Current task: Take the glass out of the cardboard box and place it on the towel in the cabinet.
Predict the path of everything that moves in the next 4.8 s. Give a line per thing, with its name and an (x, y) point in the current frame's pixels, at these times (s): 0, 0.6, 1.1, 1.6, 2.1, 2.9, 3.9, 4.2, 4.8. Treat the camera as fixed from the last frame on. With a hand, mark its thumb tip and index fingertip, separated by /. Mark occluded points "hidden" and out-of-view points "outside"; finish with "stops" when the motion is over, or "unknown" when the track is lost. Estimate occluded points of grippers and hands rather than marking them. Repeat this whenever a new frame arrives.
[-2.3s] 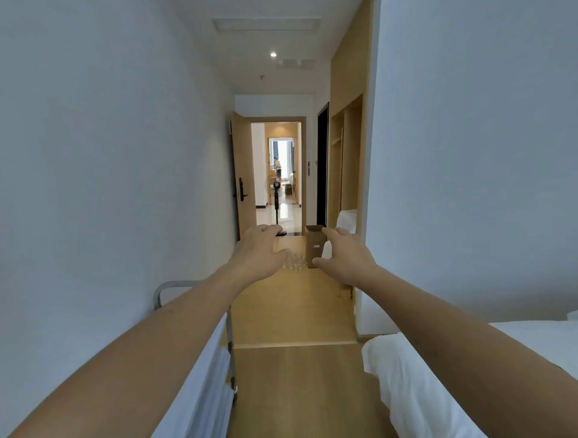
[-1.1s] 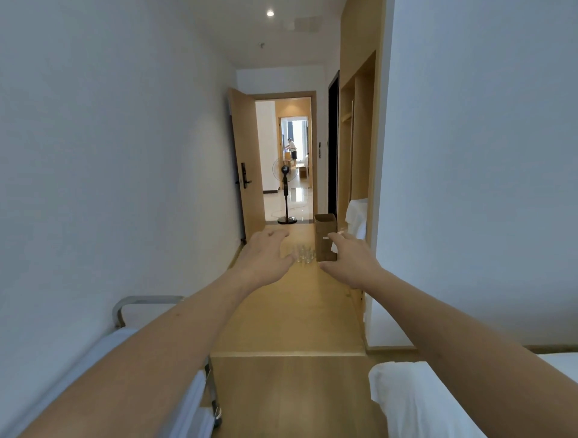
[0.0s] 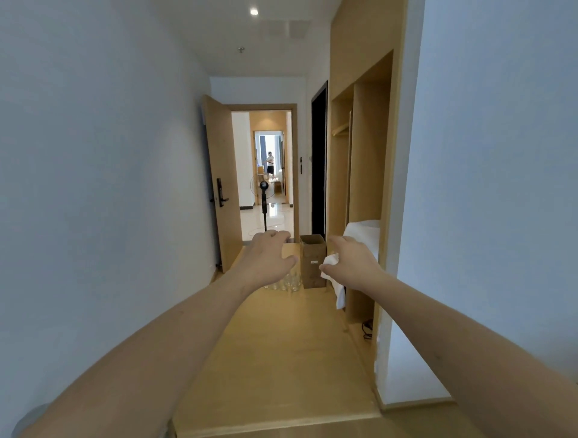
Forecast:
left hand: (296, 253)/(288, 233) (291, 242)/(285, 228) (313, 220)/(307, 210) (307, 224)/(301, 216) (281, 208)/(277, 202) (292, 205)/(289, 201) (308, 203)/(307, 199) (309, 204)/(309, 201) (317, 214)/(318, 213)
right hand: (320, 266)/(330, 236) (309, 247)/(315, 231) (326, 225)/(330, 213) (316, 228)/(319, 218) (289, 211)/(294, 203) (297, 209)/(301, 204) (312, 205)/(315, 202) (311, 205)/(317, 203) (319, 216)/(325, 216)

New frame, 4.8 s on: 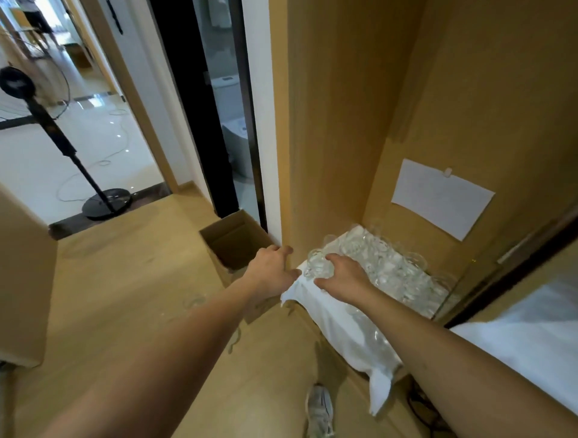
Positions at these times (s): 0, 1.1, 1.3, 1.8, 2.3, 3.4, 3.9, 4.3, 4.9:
left hand: (302, 267)/(290, 249) (316, 251)/(312, 248) (309, 252)/(307, 249) (310, 271)/(305, 267) (313, 273)/(311, 275) (312, 275)/(309, 279) (332, 283)/(333, 278) (362, 322)/(360, 321) (377, 328)/(376, 327)
right hand: (315, 278)/(326, 256) (326, 268)/(339, 269) (321, 274)/(336, 278) (316, 282)/(325, 291) (321, 278)/(321, 279) (323, 288)/(322, 288) (347, 320)/(354, 329) (373, 329)/(403, 352) (382, 330)/(405, 344)

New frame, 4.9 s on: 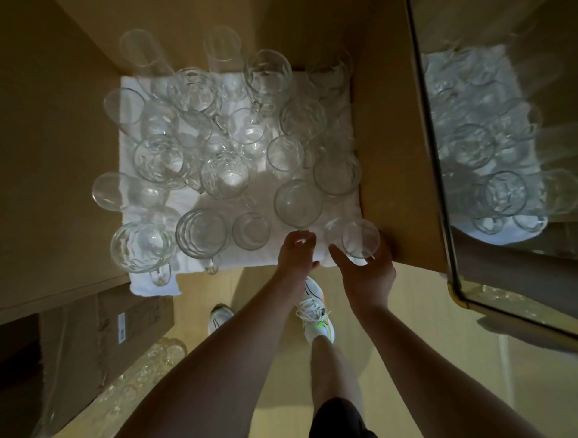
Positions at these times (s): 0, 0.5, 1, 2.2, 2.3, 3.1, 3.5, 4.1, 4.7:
dimpled glass mug with handle: (299, 205) (304, 236) (270, 269) hidden hidden hidden hidden hidden hidden
tall clear drinking glass: (354, 238) (362, 254) (356, 294) hidden hidden hidden hidden hidden hidden
left hand: (315, 238)/(311, 235) (306, 266)/(308, 267) (273, 303)/(279, 303) unknown
right hand: (331, 247)/(366, 230) (336, 265)/(377, 245) (317, 312)/(380, 273) unknown

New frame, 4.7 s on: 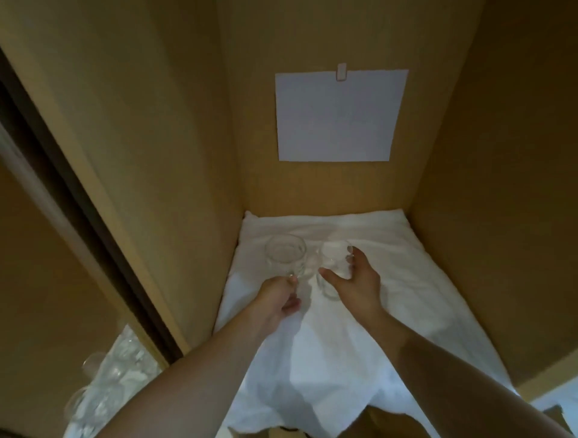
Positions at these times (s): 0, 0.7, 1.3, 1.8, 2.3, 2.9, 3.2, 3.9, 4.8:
dimpled glass mug with handle: (286, 257) (289, 259) (290, 235) (268, 220) (269, 221) (269, 215) stops
tall clear drinking glass: (334, 268) (332, 268) (330, 225) (327, 212) (317, 207) (293, 207) (289, 208) (297, 213) (297, 213)
left hand: (294, 285)/(300, 284) (285, 291)/(264, 275) (308, 252)/(277, 231) (283, 229)/(269, 205) (284, 229)/(271, 201) (284, 217)/(267, 196) (283, 220)/(265, 198) (286, 212)/(267, 189) (300, 310)/(276, 275)
right hand: (321, 269)/(345, 249) (328, 298)/(346, 260) (325, 244)/(344, 220) (319, 218)/(331, 189) (305, 210)/(313, 186) (287, 207)/(289, 184) (284, 207)/(286, 184) (299, 221)/(306, 188) (313, 315)/(313, 269)

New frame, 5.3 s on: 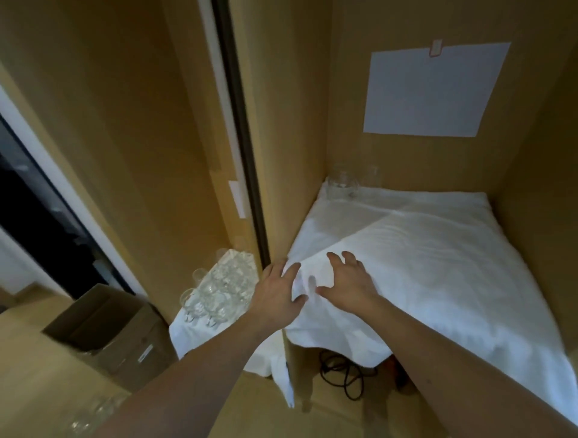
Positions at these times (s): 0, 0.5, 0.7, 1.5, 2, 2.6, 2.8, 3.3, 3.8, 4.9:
dimpled glass mug with handle: (217, 309) (217, 309) (217, 309) (217, 309) (217, 309) (217, 309) (217, 309) (217, 308) (216, 302) (142, 221)
tall clear drinking glass: hidden (239, 313) (239, 313) (239, 313) (239, 313) (239, 313) (239, 313) (237, 313) (235, 315) (155, 232)
left hand: (306, 291)/(297, 260) (195, 337)/(190, 304) (177, 347)/(170, 318) (165, 310)/(158, 299) (187, 309)/(180, 305) (209, 312)/(203, 312) (214, 315)/(209, 317) (214, 313)/(213, 322) (206, 312)/(200, 315) (118, 224)/(109, 235)
right hand: (315, 284)/(331, 253) (218, 343)/(241, 306) (200, 359)/(224, 321) (191, 325)/(211, 309) (209, 319)/(226, 312) (223, 321)/(244, 318) (225, 321)/(247, 315) (222, 314)/(244, 306) (218, 316)/(240, 310) (127, 235)/(156, 229)

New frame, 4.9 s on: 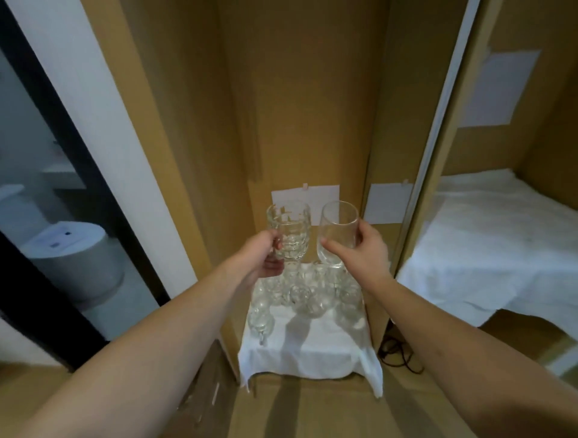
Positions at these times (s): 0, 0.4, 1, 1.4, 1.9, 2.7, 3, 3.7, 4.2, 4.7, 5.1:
dimpled glass mug with handle: (289, 230) (308, 213) (425, 232) (541, 225) (560, 225) (498, 185) (479, 193) (472, 200) (471, 202) (465, 205) (461, 188)
tall clear drinking glass: (338, 234) (368, 232) (541, 287) outside outside outside (559, 200) (526, 200) (515, 205) (514, 191) (509, 163)
left hand: (279, 236)/(280, 248) (291, 219)/(287, 235) (410, 241)/(408, 262) (537, 235)/(542, 258) (573, 231)/outside (506, 187)/(510, 198) (486, 191)/(491, 201) (485, 210)/(492, 213) (499, 210)/(485, 220) (490, 215)/(467, 198) (488, 196)/(460, 181)
right hand: (323, 241)/(340, 231) (347, 231)/(384, 211) (520, 272)/(574, 261) outside outside outside (549, 192)/(569, 188) (512, 199)/(526, 189) (513, 224)/(520, 202) (510, 206)/(517, 197) (502, 173)/(517, 166)

